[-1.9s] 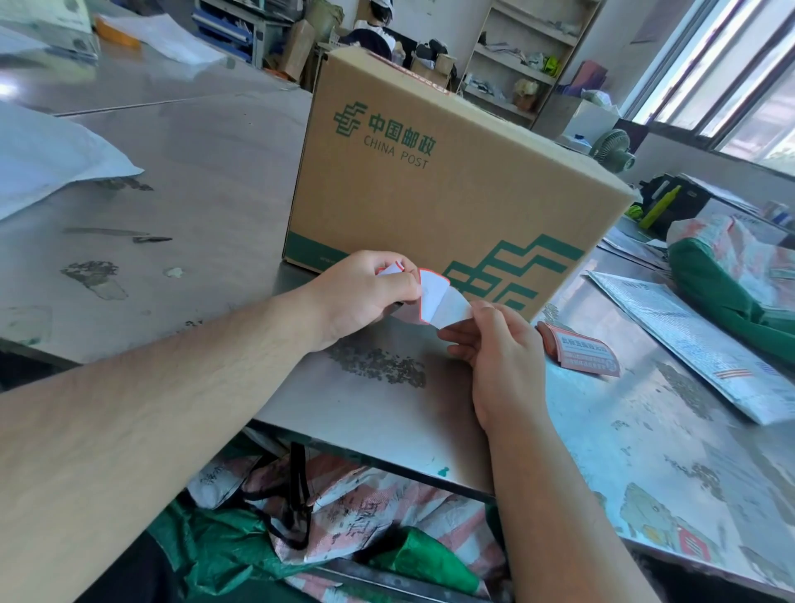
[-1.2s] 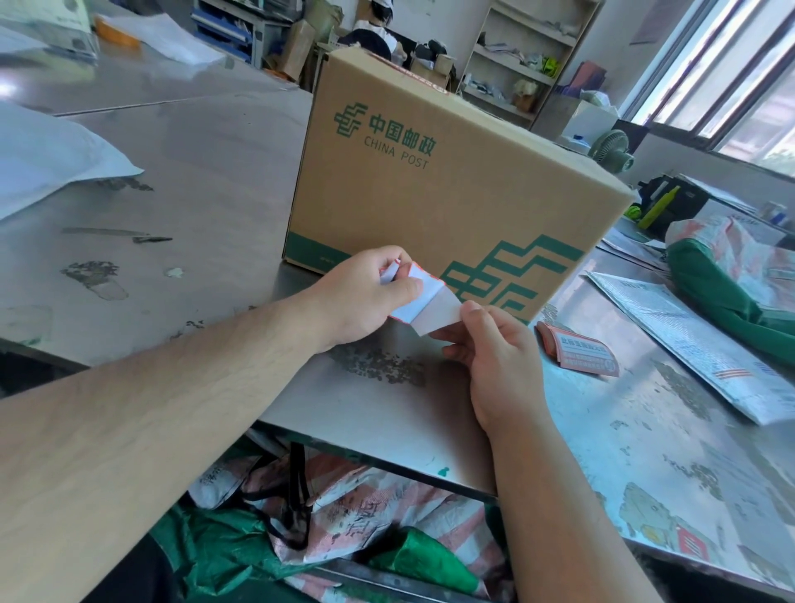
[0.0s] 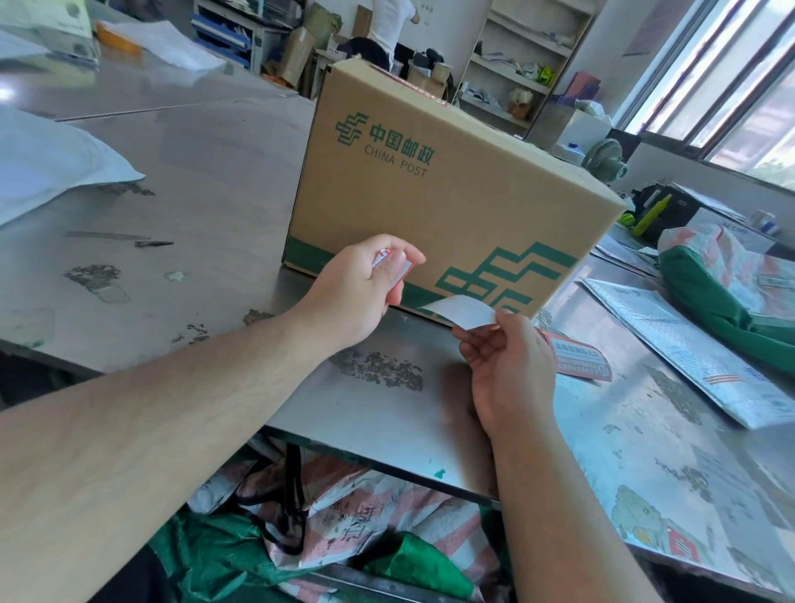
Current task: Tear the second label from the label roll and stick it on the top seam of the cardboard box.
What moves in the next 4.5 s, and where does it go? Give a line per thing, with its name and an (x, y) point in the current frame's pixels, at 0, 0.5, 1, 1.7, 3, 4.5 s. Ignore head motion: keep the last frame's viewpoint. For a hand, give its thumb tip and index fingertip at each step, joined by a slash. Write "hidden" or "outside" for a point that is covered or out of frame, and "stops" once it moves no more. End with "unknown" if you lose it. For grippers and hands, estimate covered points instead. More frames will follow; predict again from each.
red and white seal label: (462, 311) (459, 310) (460, 310) (419, 232) (464, 262) (498, 83)
white label backing paper: (391, 264) (390, 269) (409, 299) (349, 241) (362, 252) hidden
left hand: (398, 246)/(422, 261) (434, 258)/(412, 282) (452, 339)/(441, 304) (402, 237)/(392, 243) (399, 248)/(413, 260) (494, 47)/(436, 38)
right hand: (490, 315)/(485, 322) (488, 316)/(483, 324) (487, 318)/(478, 322) (454, 302)/(441, 313) (490, 302)/(481, 311) (534, 89)/(525, 117)

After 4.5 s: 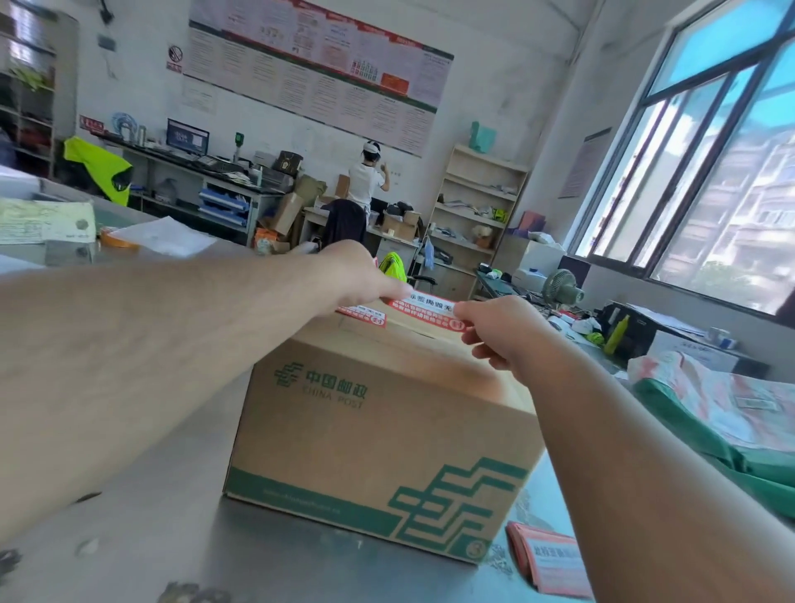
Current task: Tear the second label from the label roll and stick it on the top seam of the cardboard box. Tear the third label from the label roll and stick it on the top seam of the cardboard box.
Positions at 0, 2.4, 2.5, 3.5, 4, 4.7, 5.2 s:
red and white seal label: (426, 308) (421, 340) (422, 340) (415, 335) stops
white label backing paper: hidden hidden hidden hidden (270, 285) (395, 523) (480, 556)
right hand: (458, 311)/(454, 333) (431, 339)/(460, 348) (428, 351)/(452, 356) (438, 335)/(458, 340) (415, 336)/(433, 356) (530, 556)/outside (582, 549)/(599, 559)

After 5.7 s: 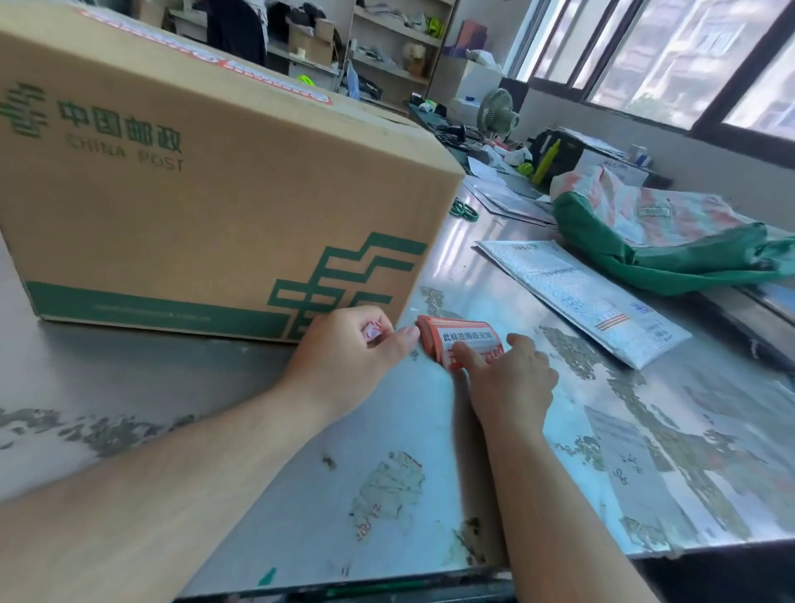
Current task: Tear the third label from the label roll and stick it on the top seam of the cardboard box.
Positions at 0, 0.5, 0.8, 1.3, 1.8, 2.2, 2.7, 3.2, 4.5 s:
red and white seal label: (468, 343) (462, 345) (469, 342) (439, 347) (428, 356) (430, 361) (424, 361) (412, 363) (415, 373)
white label backing paper: (371, 331) (371, 333) (371, 332) (362, 322) (357, 322) (362, 330) stops
left hand: (412, 326)/(378, 356) (413, 327)/(379, 356) (412, 327)/(379, 357) (411, 299)/(404, 343) (406, 330)/(387, 342) (406, 327)/(390, 353) (409, 328)/(387, 347) (414, 332)/(393, 354) (416, 314)/(420, 350)
right hand: (463, 339)/(512, 337) (488, 331)/(491, 337) (492, 330)/(483, 358) (472, 343)/(451, 366) (450, 356)/(451, 360) (468, 346)/(450, 366) (451, 350)/(447, 365) (432, 357)/(439, 359) (455, 359)/(423, 350)

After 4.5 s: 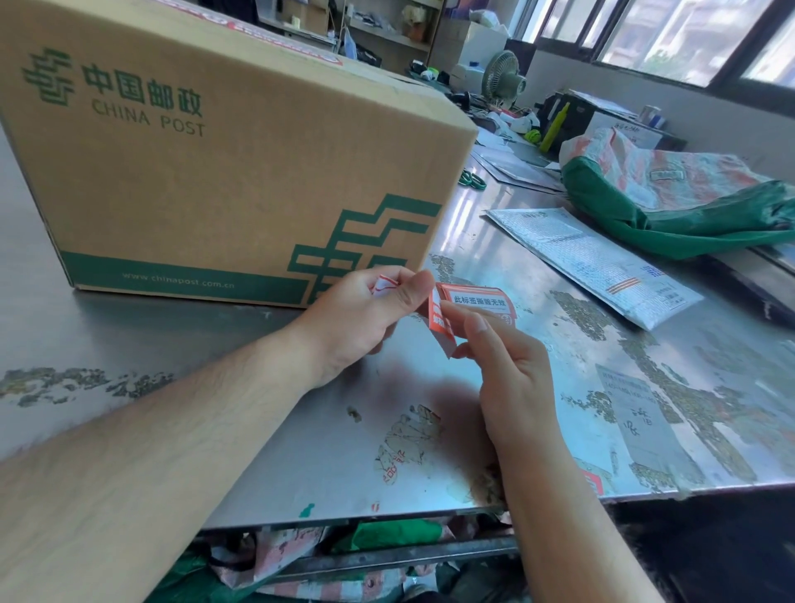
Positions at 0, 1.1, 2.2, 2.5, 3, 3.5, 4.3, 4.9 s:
left hand: (434, 270)/(437, 307) (442, 293)/(431, 316) (429, 305)/(428, 311) (431, 305)/(428, 313) (430, 304)/(428, 310) (427, 298)/(426, 307) (427, 310)/(427, 314) (430, 313)/(432, 318)
right hand: (472, 314)/(440, 307) (471, 323)/(433, 316) (485, 306)/(438, 310) (485, 307)/(438, 308) (489, 307)/(439, 307) (490, 307)/(444, 301) (477, 310)/(434, 308) (482, 311)/(428, 306)

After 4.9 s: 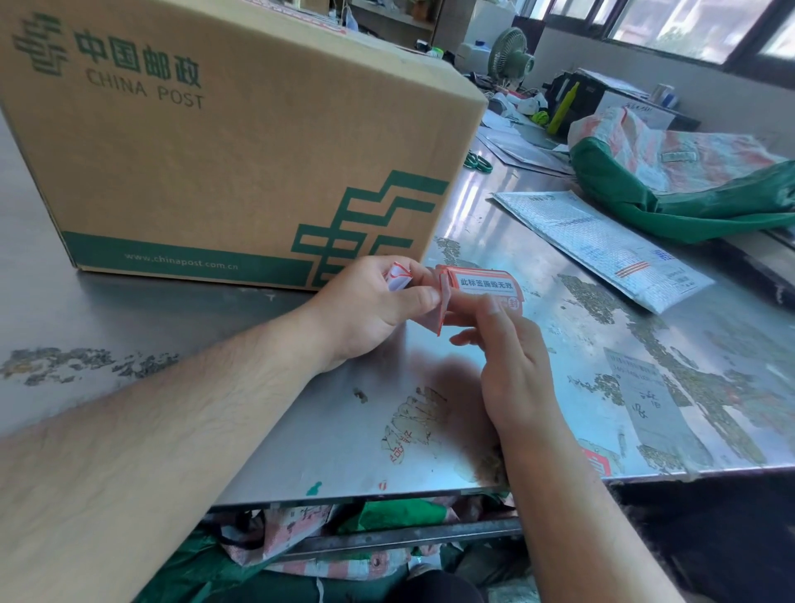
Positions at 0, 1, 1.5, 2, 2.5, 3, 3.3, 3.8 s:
red and white seal label: (437, 305) (443, 313) (445, 317) (445, 313) (450, 294) (450, 306) (451, 297) (441, 306)
white label backing paper: (397, 277) (405, 291) (408, 293) (405, 289) (390, 267) (404, 286) (396, 271) (389, 254)
left hand: (437, 294)/(439, 299) (445, 310)/(436, 316) (452, 310)/(440, 319) (443, 307)/(438, 315) (427, 284)/(427, 295) (460, 307)/(439, 306) (429, 278)/(423, 286) (420, 242)/(422, 245)
right hand: (490, 291)/(435, 287) (496, 283)/(437, 302) (470, 291)/(441, 307) (469, 295)/(444, 312) (477, 297)/(455, 313) (474, 293)/(447, 309) (477, 297)/(454, 314) (476, 301)/(463, 321)

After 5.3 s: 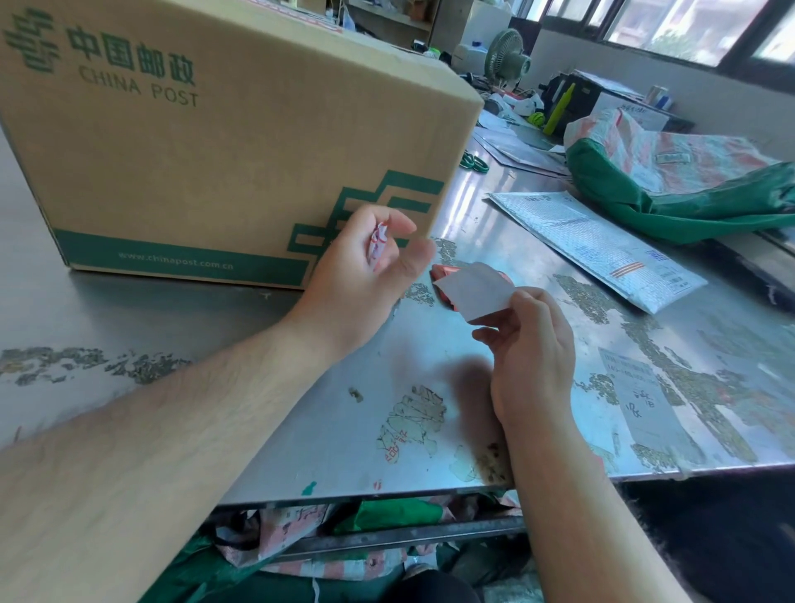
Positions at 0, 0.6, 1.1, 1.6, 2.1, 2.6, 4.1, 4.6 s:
red and white seal label: (475, 291) (473, 295) (467, 302) (435, 260) (438, 240) (446, 252) outside outside
white label backing paper: (376, 242) (407, 287) (409, 289) (373, 258) (367, 251) (374, 261) hidden hidden
left hand: (429, 236)/(414, 235) (450, 320)/(446, 279) (436, 296)/(441, 289) (422, 255)/(414, 268) (419, 242)/(412, 253) (424, 255)/(423, 258) outside outside
right hand: (511, 300)/(495, 306) (504, 301)/(486, 305) (497, 299)/(476, 306) (511, 276)/(476, 305) (470, 285)/(456, 297) (469, 287)/(457, 306) (471, 15)/(453, 35) outside

